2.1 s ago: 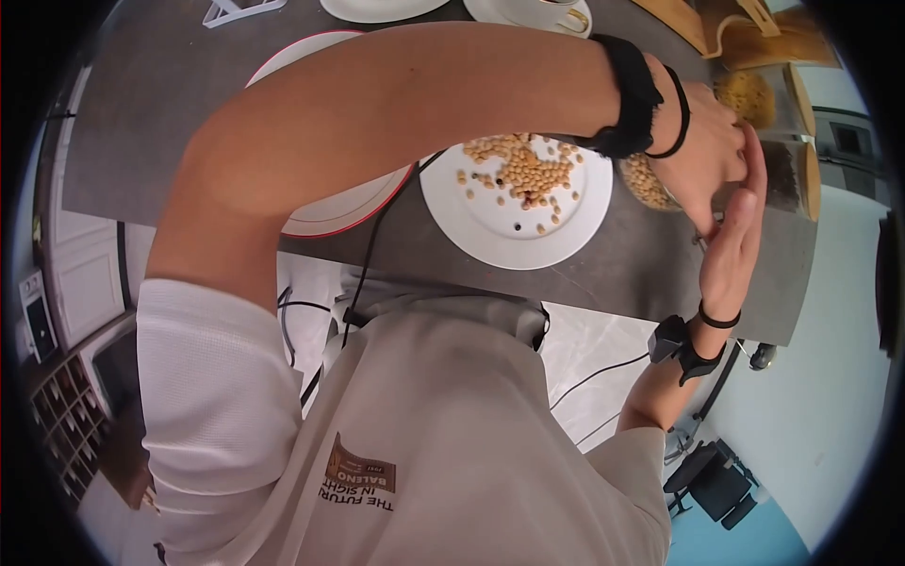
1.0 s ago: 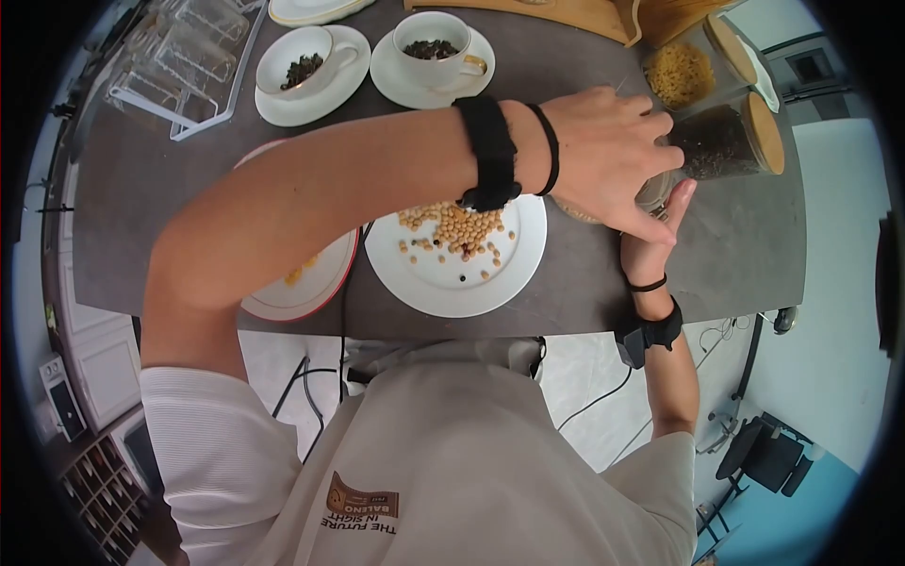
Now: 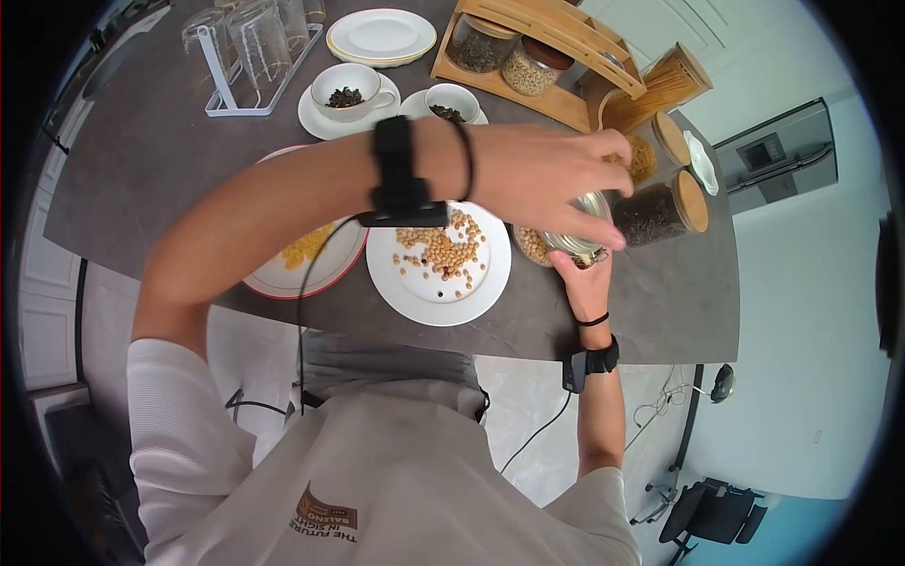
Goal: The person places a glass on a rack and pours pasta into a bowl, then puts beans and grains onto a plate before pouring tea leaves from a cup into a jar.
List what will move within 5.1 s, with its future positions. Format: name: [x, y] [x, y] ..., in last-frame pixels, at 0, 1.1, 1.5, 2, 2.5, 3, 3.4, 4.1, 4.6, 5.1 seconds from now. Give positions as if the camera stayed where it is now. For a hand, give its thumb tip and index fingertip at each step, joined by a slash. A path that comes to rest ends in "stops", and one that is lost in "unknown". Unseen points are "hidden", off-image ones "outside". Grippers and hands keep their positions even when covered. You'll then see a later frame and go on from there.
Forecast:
clip-top glass jar of beans: [560, 235] [588, 117] [578, 101] stops
left hand: [605, 241]/[612, 191] [239, 86]/[295, 98] [242, 84]/[294, 101] [248, 85]/[298, 109] [258, 88]/[295, 105] [265, 90]/[303, 110] [272, 92]/[304, 117] [272, 92]/[305, 119] [260, 187]/[288, 204] [286, 216]/[321, 211]
right hand: [547, 252]/[591, 206] [582, 112]/[605, 113] [571, 92]/[596, 94] [569, 84]/[597, 86] [582, 132]/[600, 122] [567, 145]/[550, 156] [559, 146]/[543, 159] [557, 147]/[543, 156] stops

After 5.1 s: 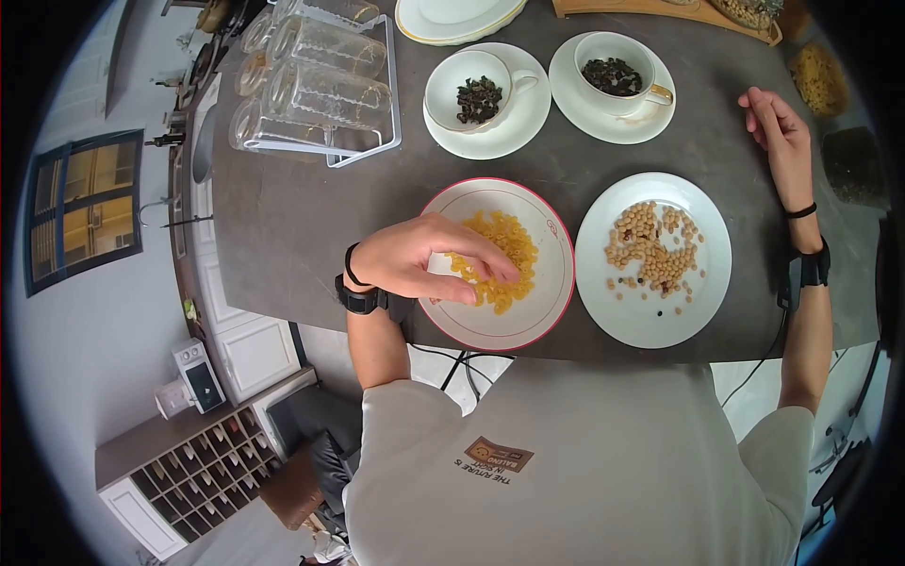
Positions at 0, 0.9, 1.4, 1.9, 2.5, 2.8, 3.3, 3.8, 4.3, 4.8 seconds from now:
left hand: [475, 304]/[511, 274] [375, 179]/[438, 166] [381, 170]/[437, 165] [381, 173]/[439, 165] [384, 174]/[441, 167] stops

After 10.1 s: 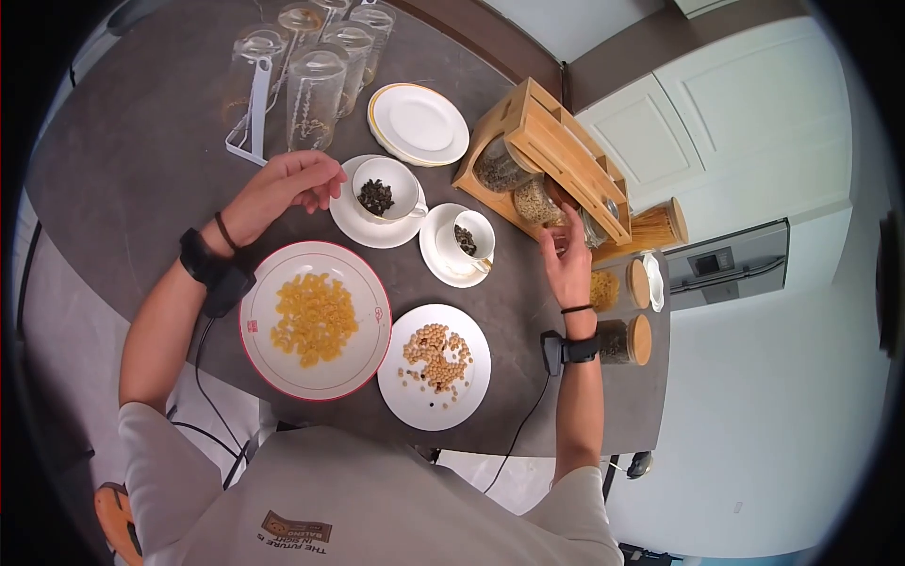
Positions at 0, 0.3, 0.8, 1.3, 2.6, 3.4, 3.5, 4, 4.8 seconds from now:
glass jar of pale grains: [539, 200] [538, 201] [538, 200] [537, 210] [515, 344] stops
round dark wooden lid: [560, 194] [556, 194] [555, 193] [554, 200] [543, 341] [562, 361] [558, 360] [551, 357] [551, 356]
left hand: [331, 159]/[340, 185] [334, 167]/[341, 188] [332, 170]/[338, 191] [330, 168]/[337, 188] [336, 165]/[344, 176] [544, 385]/[587, 350] [537, 388]/[584, 349] [535, 384]/[573, 345] [537, 377]/[574, 346]
right hand: [544, 232]/[566, 206] [547, 223]/[568, 197] [546, 204]/[565, 197] [552, 212]/[564, 200] [531, 384]/[570, 343] [528, 385]/[559, 330] [529, 386]/[558, 332] stops

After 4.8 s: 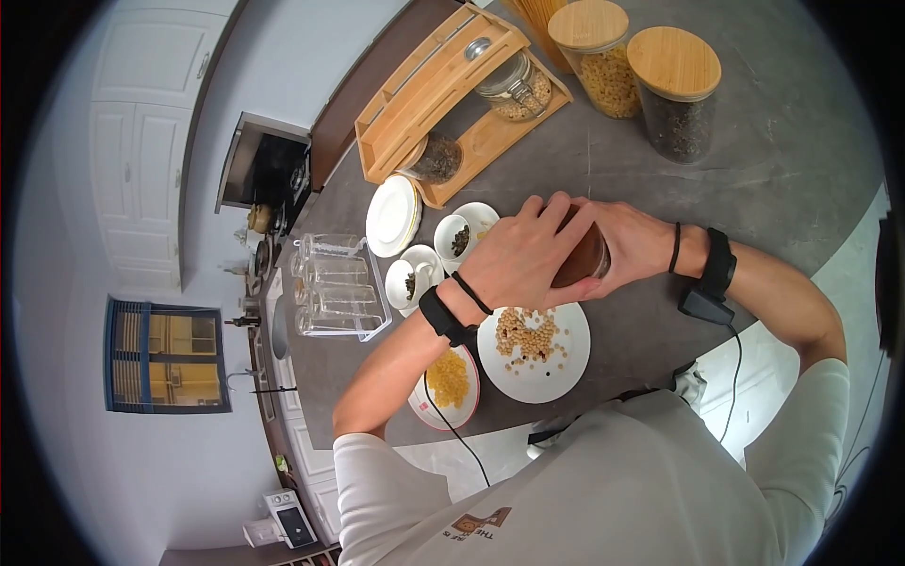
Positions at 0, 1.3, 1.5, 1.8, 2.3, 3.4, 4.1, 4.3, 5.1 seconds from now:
round dark wooden lid: [574, 249] [415, 291] [382, 324] [360, 347] [365, 355] [374, 346] stops
small metal scoop: [478, 48] [478, 48] [478, 48] [478, 48] [478, 48] [448, 51] [508, 241] [519, 249] [546, 250]
left hand: [583, 284]/[586, 208] [386, 280]/[441, 246] [346, 309]/[405, 284] [330, 337]/[379, 313] [337, 350]/[364, 328] [347, 342]/[378, 322] stops
right hand: [584, 294]/[565, 218] [584, 301]/[553, 213] [583, 303]/[546, 210] [584, 289]/[547, 191] [490, 90]/[499, 76] [440, 37]/[446, 26] [514, 228]/[509, 222] [534, 244]/[525, 242] [548, 244]/[553, 236]

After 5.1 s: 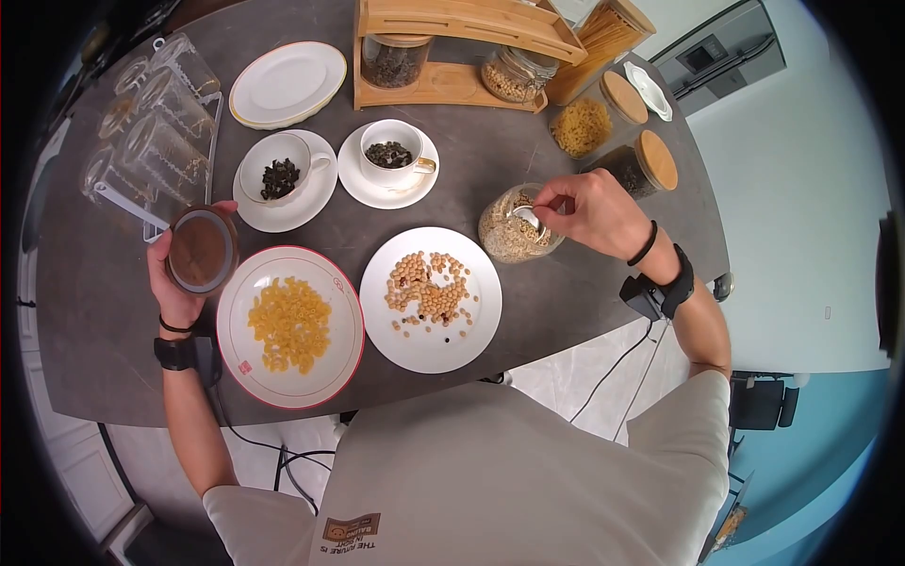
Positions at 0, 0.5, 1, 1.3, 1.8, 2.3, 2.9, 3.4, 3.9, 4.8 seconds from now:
round dark wooden lid: [201, 249] [203, 248] [205, 249] [203, 249] [204, 249] [203, 250] [208, 260] [201, 259] [198, 212] [534, 213]
small metal scoop: [525, 215] [540, 209] [518, 168] [477, 168] [459, 195] [450, 202] [442, 210] stops
left hand: [162, 229]/[208, 209] [165, 229]/[211, 210] [165, 229]/[210, 210] [164, 229]/[215, 210] [163, 228]/[217, 213] [167, 227]/[215, 209] [164, 234]/[199, 224] [157, 248]/[207, 252] [130, 238]/[198, 234] [138, 226]/[209, 225]
right hand: [546, 212]/[545, 208] [556, 196]/[549, 196] [532, 159]/[525, 162] [491, 160]/[488, 160] [473, 183]/[471, 183] [469, 185]/[467, 188] [457, 127]/[450, 124] [255, 314]/[167, 207] [174, 254]/[184, 152] [539, 253]/[519, 161]

